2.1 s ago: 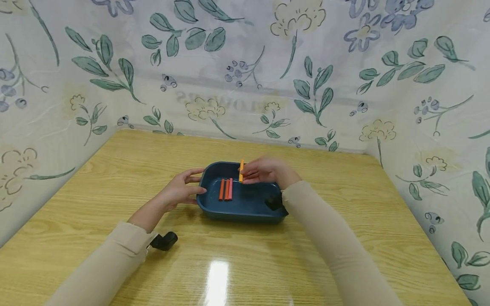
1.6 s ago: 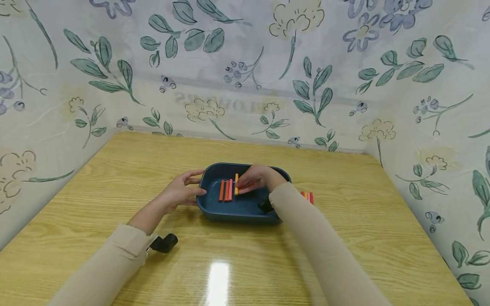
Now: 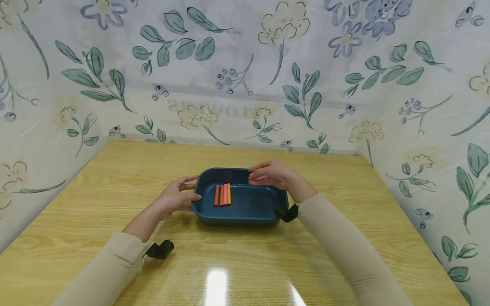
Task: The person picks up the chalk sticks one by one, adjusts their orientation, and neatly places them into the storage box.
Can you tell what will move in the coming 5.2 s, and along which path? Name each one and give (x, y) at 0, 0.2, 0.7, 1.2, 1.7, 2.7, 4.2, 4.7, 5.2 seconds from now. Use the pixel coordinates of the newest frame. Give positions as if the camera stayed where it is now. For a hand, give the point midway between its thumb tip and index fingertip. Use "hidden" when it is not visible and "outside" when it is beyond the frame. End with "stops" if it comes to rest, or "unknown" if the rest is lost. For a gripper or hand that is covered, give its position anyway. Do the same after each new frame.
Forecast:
red chalk stick: (305, 205) (305, 205) (305, 205) (305, 205) (305, 205) (308, 205) (288, 176) (269, 170) (254, 165)
right hand: (238, 172) (247, 176) (267, 186) (284, 189) (294, 194) (293, 199) (275, 171) (255, 167) (239, 162)

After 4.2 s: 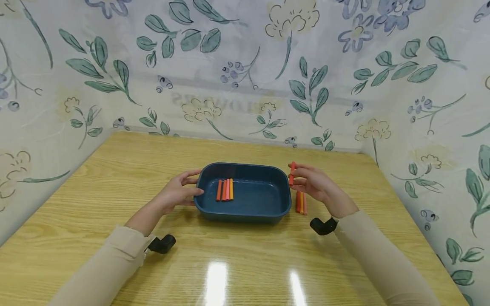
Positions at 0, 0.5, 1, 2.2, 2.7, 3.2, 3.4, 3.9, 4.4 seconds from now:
red chalk stick: (292, 173) (274, 167) (258, 162) (238, 185) (235, 189) stops
right hand: (278, 168) (259, 163) (243, 158) (224, 185) (224, 186) (228, 172) (231, 168) (244, 167) (262, 175)

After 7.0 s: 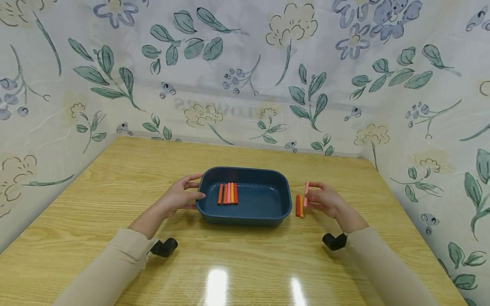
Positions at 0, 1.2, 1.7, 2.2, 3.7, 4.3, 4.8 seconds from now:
pink chalk stick: (306, 195) (284, 171) (268, 168) (252, 167) (240, 193) stops
right hand: (293, 188) (271, 167) (254, 165) (238, 165) (230, 189) (230, 175) (238, 170)

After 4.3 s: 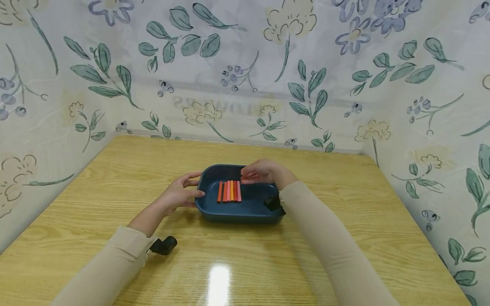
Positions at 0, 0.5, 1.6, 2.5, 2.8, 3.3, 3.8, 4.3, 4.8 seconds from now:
yellow chalk stick: (301, 203) (301, 203) (301, 203) (301, 203) (301, 204) (305, 200) (301, 188) (294, 177) (283, 169)
right hand: (229, 173) (237, 168) (279, 180) (289, 196) (287, 200) (292, 192) (290, 183) (283, 172) (271, 166)

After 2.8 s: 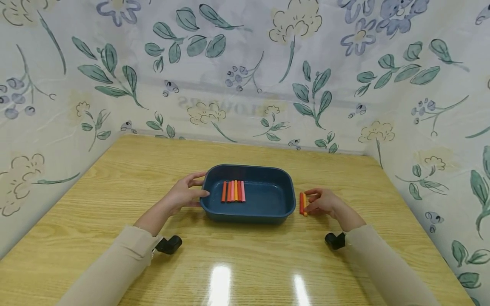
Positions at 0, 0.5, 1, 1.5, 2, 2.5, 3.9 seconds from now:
yellow chalk stick: (305, 204) (309, 200) (305, 189) (299, 177) (287, 169) (270, 166) (249, 187)
right hand: (291, 200) (296, 192) (294, 183) (287, 173) (275, 166) (256, 164) (237, 186)

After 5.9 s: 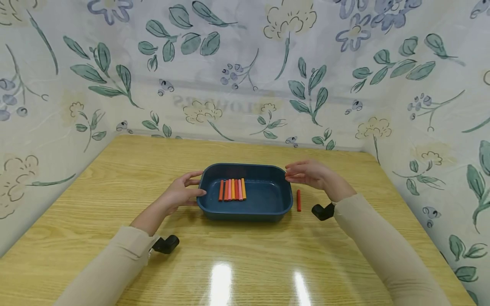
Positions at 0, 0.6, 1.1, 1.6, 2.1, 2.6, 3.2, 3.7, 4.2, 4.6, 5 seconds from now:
red chalk stick: (299, 201) (299, 201) (299, 201) (299, 201) (300, 202) (299, 188) (290, 176) (275, 167) (257, 167) (249, 176) (249, 186)
right hand: (275, 168) (286, 178) (289, 188) (284, 196) (283, 197) (285, 180) (276, 170) (261, 161) (244, 164) (236, 173) (235, 185)

